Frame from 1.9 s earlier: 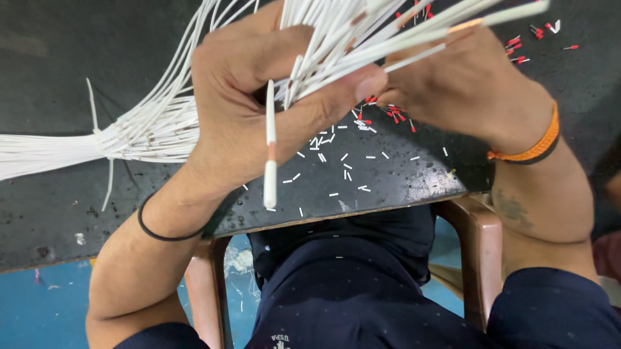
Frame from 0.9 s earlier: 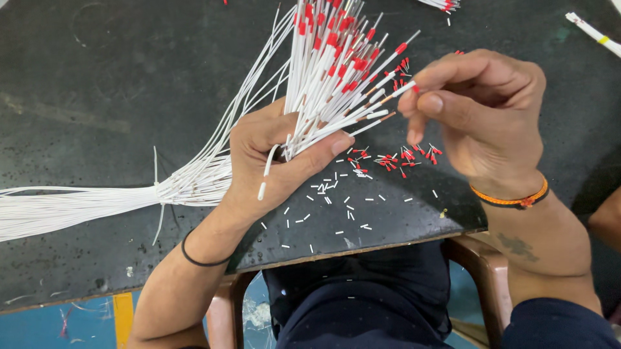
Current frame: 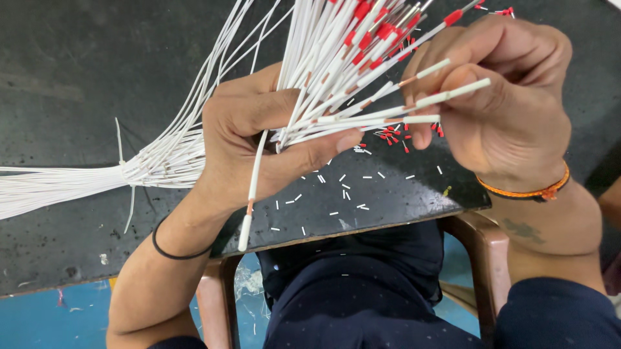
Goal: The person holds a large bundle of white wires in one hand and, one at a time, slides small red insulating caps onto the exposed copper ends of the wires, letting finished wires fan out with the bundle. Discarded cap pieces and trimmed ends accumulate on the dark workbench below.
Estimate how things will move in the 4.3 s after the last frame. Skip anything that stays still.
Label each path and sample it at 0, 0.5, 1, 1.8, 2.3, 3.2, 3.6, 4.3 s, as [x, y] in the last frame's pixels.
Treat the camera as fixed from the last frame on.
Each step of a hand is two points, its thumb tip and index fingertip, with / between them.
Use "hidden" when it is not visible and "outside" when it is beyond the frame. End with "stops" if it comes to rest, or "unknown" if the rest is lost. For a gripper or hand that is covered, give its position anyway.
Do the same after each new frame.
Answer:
bundle of white wires: [301, 116] [311, 123] [320, 122] [299, 136] [284, 131] [292, 135] [315, 134] [320, 123]
small red insulating cap: [448, 84] [443, 117] [458, 116] [401, 127] [370, 132] [400, 111] hidden hidden
left hand: [344, 145]/[347, 125] [356, 151]/[351, 127] [365, 150]/[363, 128] [342, 162]/[338, 141] [320, 157]/[317, 140] [328, 175]/[326, 153] [347, 178]/[345, 149] [344, 159]/[330, 135]
right hand: [462, 82]/[440, 94] [478, 104]/[461, 107] [490, 101]/[473, 110] [408, 161]/[407, 141] [364, 149]/[376, 120] [381, 138]/[392, 121] [394, 96]/[399, 106] [389, 123]/[393, 112]

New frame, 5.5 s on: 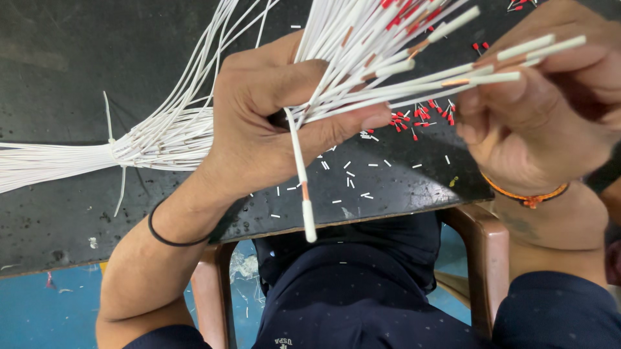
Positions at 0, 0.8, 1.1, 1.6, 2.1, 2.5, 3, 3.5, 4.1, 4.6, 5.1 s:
bundle of white wires: [328, 89] [307, 77] [306, 78] [301, 81] [303, 86] [296, 82] [308, 86] [312, 86] [313, 83] stops
small red insulating cap: hidden hidden hidden hidden hidden hidden outside [529, 31] [546, 56] [547, 60] [545, 76]
left hand: [369, 130]/[364, 103] [372, 101]/[351, 79] [369, 101]/[358, 69] [361, 107]/[356, 75] [369, 108]/[350, 92] [369, 108]/[361, 77] [370, 111]/[368, 78] [380, 116]/[375, 70] [382, 119]/[372, 79] [381, 119]/[372, 84] [384, 115]/[373, 72]
right hand: [507, 79]/[527, 69] [379, 91]/[361, 64] [354, 102]/[331, 74] [375, 96]/[371, 67] [360, 110]/[340, 76] [443, 20]/outside [556, 20]/outside [600, 1]/[538, 39] outside/[556, 60] outside/[563, 68] outside/[565, 63]

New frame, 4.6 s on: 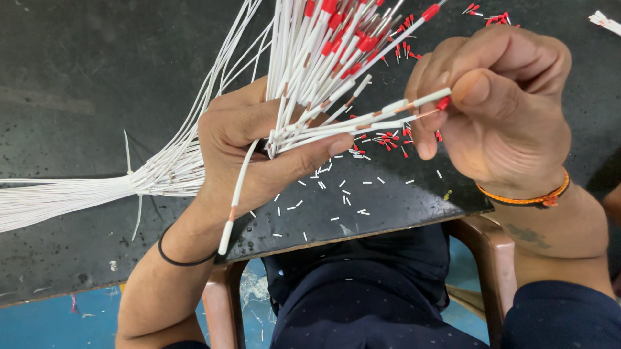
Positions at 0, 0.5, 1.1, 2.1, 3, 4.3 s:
bundle of white wires: [287, 126] [289, 125] [288, 127] [299, 124] [311, 129] [298, 119]
small red insulating cap: [443, 103] [444, 114] [414, 120] [417, 122] hidden hidden
left hand: [340, 148]/[329, 123] [342, 145]/[329, 115] [342, 148]/[335, 121] [338, 157]/[341, 130] [345, 172]/[343, 145] [338, 151]/[336, 127]
right hand: [480, 84]/[459, 106] [484, 97]/[459, 104] [408, 127]/[385, 110] [379, 141]/[378, 120] [388, 135]/[392, 110] [495, 20]/outside

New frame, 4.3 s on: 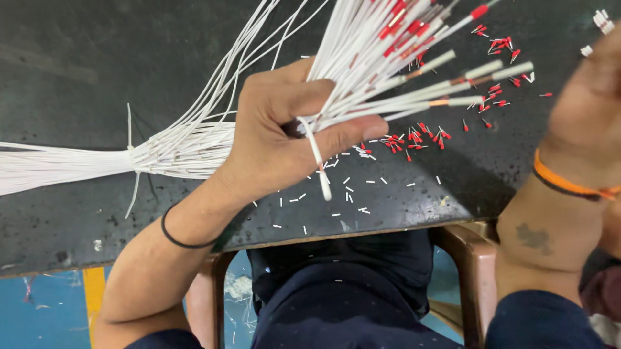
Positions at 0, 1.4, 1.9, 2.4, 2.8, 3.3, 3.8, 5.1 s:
small red insulating cap: hidden [478, 46] [458, 81] [439, 103] [447, 110] [449, 123] hidden [438, 108]
left hand: [370, 137]/[371, 114] [369, 137]/[370, 107] [368, 135]/[369, 104] [368, 136]/[357, 115] [367, 138]/[356, 105] [367, 134]/[358, 106] [369, 137]/[360, 117] [370, 125]/[363, 119]
right hand: [538, 26]/outside [497, 52]/[513, 43] [480, 95]/[476, 84] [472, 83]/[444, 92] [473, 90]/[448, 106] [467, 102]/[454, 111] [432, 139]/[438, 127] [410, 121]/[417, 111]

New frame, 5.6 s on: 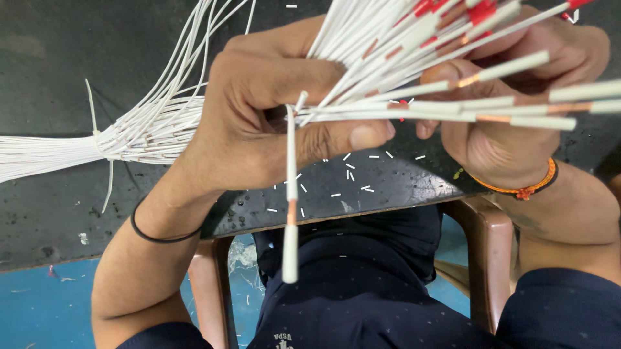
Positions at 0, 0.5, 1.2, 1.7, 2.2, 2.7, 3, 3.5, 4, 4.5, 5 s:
bundle of white wires: [344, 85] [343, 86] [363, 95] [359, 94] [341, 84] [341, 77] [337, 76] [304, 71] [308, 68] [298, 64] [297, 77]
small red insulating cap: [577, 3] [589, 22] hidden hidden hidden hidden hidden hidden hidden hidden hidden
small red insulating cap: hidden hidden hidden hidden hidden hidden hidden hidden hidden outside [531, 21]
left hand: [372, 143]/[350, 123] [381, 138]/[380, 111] [388, 142]/[370, 120] [379, 138]/[382, 118] [385, 149]/[375, 108] [378, 125]/[366, 106] [375, 128]/[359, 104] [363, 94]/[346, 77] [355, 104]/[340, 84] [356, 103]/[355, 72] [359, 111]/[351, 74]
right hand: [457, 76]/[453, 57] [436, 76]/[450, 57] [423, 85]/[411, 44] [451, 116]/[450, 110] [468, 120]/[483, 105] [475, 103]/[484, 87] [511, 103]/[510, 87] [360, 120]/[362, 100] [342, 114]/[332, 87] [511, 9]/outside [573, 25]/[544, 25]

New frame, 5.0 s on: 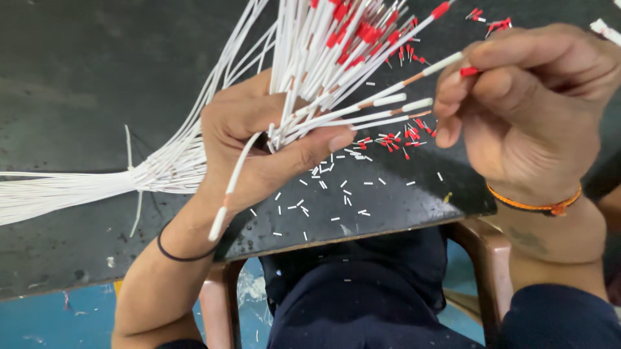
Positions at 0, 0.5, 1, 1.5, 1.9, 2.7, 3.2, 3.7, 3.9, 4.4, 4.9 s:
bundle of white wires: [293, 118] [295, 119] [298, 118] [300, 119] [301, 120] [312, 116] [323, 118] [338, 132] [340, 133] [331, 125] [310, 118]
small red insulating cap: [469, 72] [436, 102] [450, 109] [460, 129] [451, 128] [431, 125] [433, 123] hidden hidden hidden hidden
left hand: [344, 142]/[335, 115] [337, 147]/[329, 117] [340, 144]/[331, 121] [346, 147]/[337, 122] [347, 148]/[330, 133] [351, 148]/[344, 134] [353, 154]/[348, 138] [360, 184]/[345, 158] [361, 184]/[362, 158] [362, 168]/[358, 140] [355, 174]/[348, 143]
right hand: [496, 74]/[480, 73] [470, 89]/[441, 108] [492, 95]/[447, 101] [502, 122]/[465, 139] [442, 150]/[457, 140] [402, 138]/[430, 100] [386, 135]/[397, 111] [398, 116]/[404, 99] [404, 116]/[407, 102] [396, 146]/[411, 131] [468, 128]/[459, 123]

